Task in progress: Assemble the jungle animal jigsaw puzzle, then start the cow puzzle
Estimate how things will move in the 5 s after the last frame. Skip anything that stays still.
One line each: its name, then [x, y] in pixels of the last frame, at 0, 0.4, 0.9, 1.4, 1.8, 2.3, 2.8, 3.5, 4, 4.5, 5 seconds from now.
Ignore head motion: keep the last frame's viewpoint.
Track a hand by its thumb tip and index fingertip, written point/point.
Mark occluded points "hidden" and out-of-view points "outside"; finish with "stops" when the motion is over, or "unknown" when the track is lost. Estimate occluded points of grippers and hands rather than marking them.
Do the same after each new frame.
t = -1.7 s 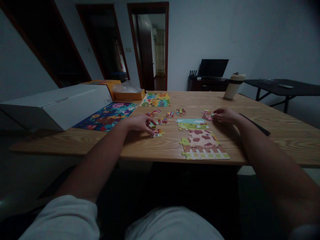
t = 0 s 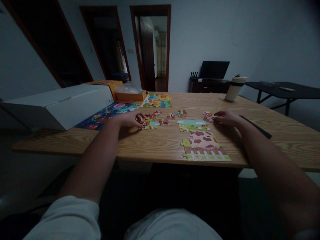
pink and brown jigsaw piece: hidden hidden [146, 117] [146, 118] [146, 117] [146, 118] [147, 117] [147, 116] [147, 113] [139, 107] [143, 108]
light blue and white jigsaw piece: [214, 117] [214, 117] [214, 117] [215, 117] [216, 118] [215, 117] [212, 114] [217, 107] [223, 104] [214, 113] [213, 114]
left hand: [142, 127]/[144, 120] [147, 123]/[147, 117] [148, 124]/[149, 117] [147, 124]/[150, 118] [148, 124]/[151, 118] [149, 124]/[151, 119] [149, 124]/[151, 118] [152, 122]/[153, 116] [153, 120]/[153, 112] [145, 111]/[144, 102] [149, 114]/[147, 104]
right hand: [213, 119]/[214, 119] [212, 119]/[213, 119] [213, 119]/[213, 118] [210, 120]/[212, 118] [211, 121]/[212, 118] [211, 121]/[211, 118] [209, 118]/[212, 114] [214, 111]/[217, 103] [218, 107]/[223, 99] [209, 116]/[212, 111] [209, 117]/[211, 112]

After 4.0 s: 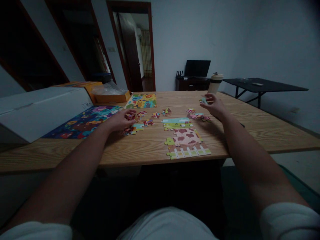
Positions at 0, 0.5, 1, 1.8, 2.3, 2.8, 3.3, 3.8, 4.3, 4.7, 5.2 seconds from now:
pink and brown jigsaw piece: [130, 116] [121, 110] [125, 110] [162, 131] [168, 131] [171, 132] [171, 135] stops
light blue and white jigsaw piece: [204, 101] [195, 110] [195, 112] [193, 114] stops
left hand: [137, 122]/[137, 114] [128, 114]/[125, 105] [131, 116]/[129, 106] [160, 134]/[167, 129] [169, 134]/[171, 131] [171, 135]/[172, 131] [174, 139]/[176, 138] stops
right hand: [199, 104]/[203, 97] [192, 114]/[195, 109] [192, 115]/[195, 110] [191, 117]/[193, 112] stops

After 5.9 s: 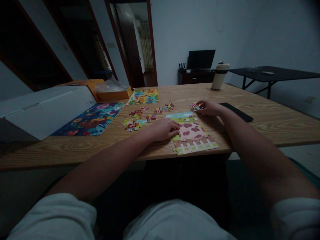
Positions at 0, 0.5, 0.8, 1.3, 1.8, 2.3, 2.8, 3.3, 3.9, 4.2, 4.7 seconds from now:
red, white and yellow jigsaw piece: [131, 127] [131, 127] [131, 127] [133, 128] [142, 124] [158, 128] [160, 129] stops
left hand: [180, 132]/[182, 132] [165, 116]/[169, 103] [136, 114]/[135, 112] [134, 134]/[132, 128] [143, 132]/[141, 128] [160, 135]/[162, 129] [164, 134]/[168, 133] [129, 115]/[129, 113] [127, 127]/[128, 123] [132, 121]/[133, 115] [155, 122]/[155, 116]
right hand: [195, 112]/[195, 106] [193, 103]/[193, 100] [174, 129]/[171, 121] [172, 126]/[169, 119] [180, 115]/[178, 112] [179, 117]/[176, 117] [178, 119]/[176, 118] [174, 132]/[170, 123] [174, 132]/[171, 122] unknown

